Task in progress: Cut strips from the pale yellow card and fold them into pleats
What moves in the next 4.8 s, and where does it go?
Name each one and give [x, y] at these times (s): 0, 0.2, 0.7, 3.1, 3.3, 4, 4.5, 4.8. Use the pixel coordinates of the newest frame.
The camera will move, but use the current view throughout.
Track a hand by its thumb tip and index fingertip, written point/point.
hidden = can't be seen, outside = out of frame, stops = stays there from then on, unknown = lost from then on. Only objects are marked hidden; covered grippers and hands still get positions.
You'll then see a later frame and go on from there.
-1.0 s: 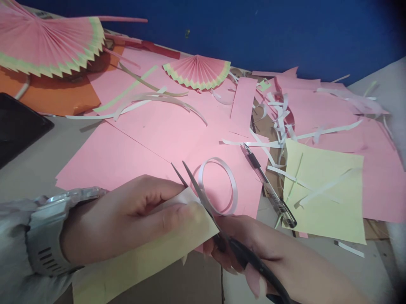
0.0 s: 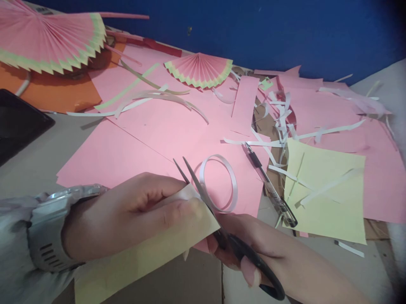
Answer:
black-handled scissors: [224, 233] [224, 232] [223, 231] [287, 147] [292, 149] stops
pale yellow card strip: [150, 249] [151, 249] [152, 248] hidden hidden [200, 231] [169, 207] [168, 206]
thin white tape roll: [218, 183] [218, 183] [218, 183] [218, 183] [218, 183] [353, 155] [248, 173] [243, 168]
left hand: [188, 218]/[198, 231] [192, 220]/[203, 233] [196, 212]/[192, 235] unknown
right hand: [235, 277]/[196, 244] [239, 270]/[207, 252] [223, 259]/[217, 265] [318, 161]/[319, 164] [305, 174]/[301, 160] [321, 182]/[305, 182] [232, 191]/[228, 196] [230, 187]/[225, 191]

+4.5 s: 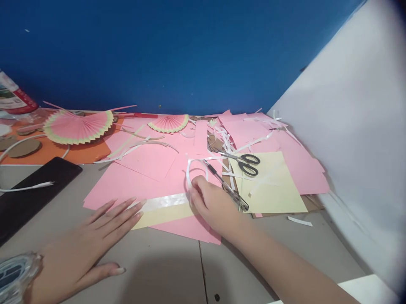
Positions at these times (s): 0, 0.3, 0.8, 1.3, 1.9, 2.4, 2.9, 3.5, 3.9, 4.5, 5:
pale yellow card strip: [159, 211] [158, 211] [162, 205] [163, 205] [167, 204] [173, 199] [180, 194] [183, 190] [183, 188] [184, 188] [180, 187]
thin white tape roll: [197, 176] [197, 175] [178, 186] [179, 190] [189, 178] stops
left hand: [127, 264]/[142, 216] [127, 268]/[139, 218] [149, 207]/[146, 199] [149, 204]/[147, 210] [154, 213]/[152, 217] [151, 201]/[147, 211] [145, 250]/[161, 217] [159, 253]/[164, 214] [158, 260]/[165, 218] [156, 262]/[165, 221] [143, 217]/[155, 211]
right hand: [194, 189]/[193, 194] [193, 188]/[193, 192] [194, 199]/[187, 203] [194, 201]/[188, 205] [179, 209]/[173, 191] [167, 204]/[171, 211] [173, 200]/[173, 207] [171, 202]/[172, 210] [168, 206]/[170, 215] [168, 206]/[170, 214] [171, 209]/[169, 216]

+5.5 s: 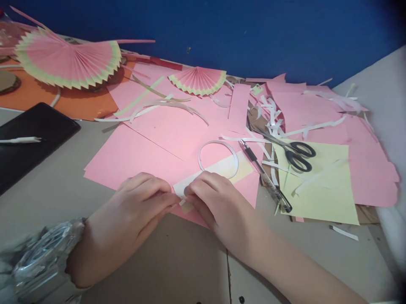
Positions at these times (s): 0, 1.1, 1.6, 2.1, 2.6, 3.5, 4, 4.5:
left hand: [169, 203]/[182, 201] [168, 204]/[168, 213] [164, 208]/[162, 212] [171, 266]/[190, 209] [171, 259]/[190, 208] [172, 267]/[182, 207] [172, 266]/[184, 207] [172, 270]/[184, 209]

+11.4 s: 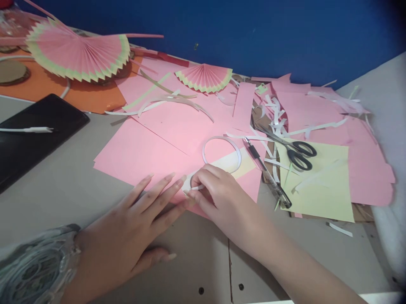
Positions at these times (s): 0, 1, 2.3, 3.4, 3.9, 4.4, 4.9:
pale yellow card strip: [218, 166] [217, 166] [220, 167] [219, 166] [213, 168] [210, 168] [209, 168]
right hand: [197, 188]/[199, 194] [197, 188]/[199, 197] [213, 182]/[203, 163] [209, 185]/[208, 192] [204, 181]/[206, 188] stops

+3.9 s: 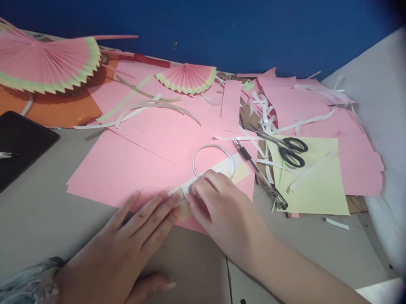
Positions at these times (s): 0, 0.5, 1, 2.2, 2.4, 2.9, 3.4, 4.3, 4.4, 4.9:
pale yellow card strip: [203, 177] [200, 177] [199, 178] [191, 190] [188, 192] [188, 197] [190, 196] [186, 195] stops
left hand: [174, 277]/[185, 215] [173, 275]/[184, 213] [173, 278]/[181, 215] [174, 264]/[187, 205] [174, 265]/[184, 206] [170, 262]/[180, 206] [171, 264]/[179, 206] [181, 272]/[192, 206] [180, 272]/[193, 206] [181, 271]/[190, 204]
right hand: [194, 193]/[197, 201] [194, 193]/[197, 201] [194, 191]/[197, 199] [194, 193]/[199, 197] [197, 191]/[201, 196] [204, 187]/[195, 186] [200, 195]/[204, 201] [196, 190]/[197, 197] stops

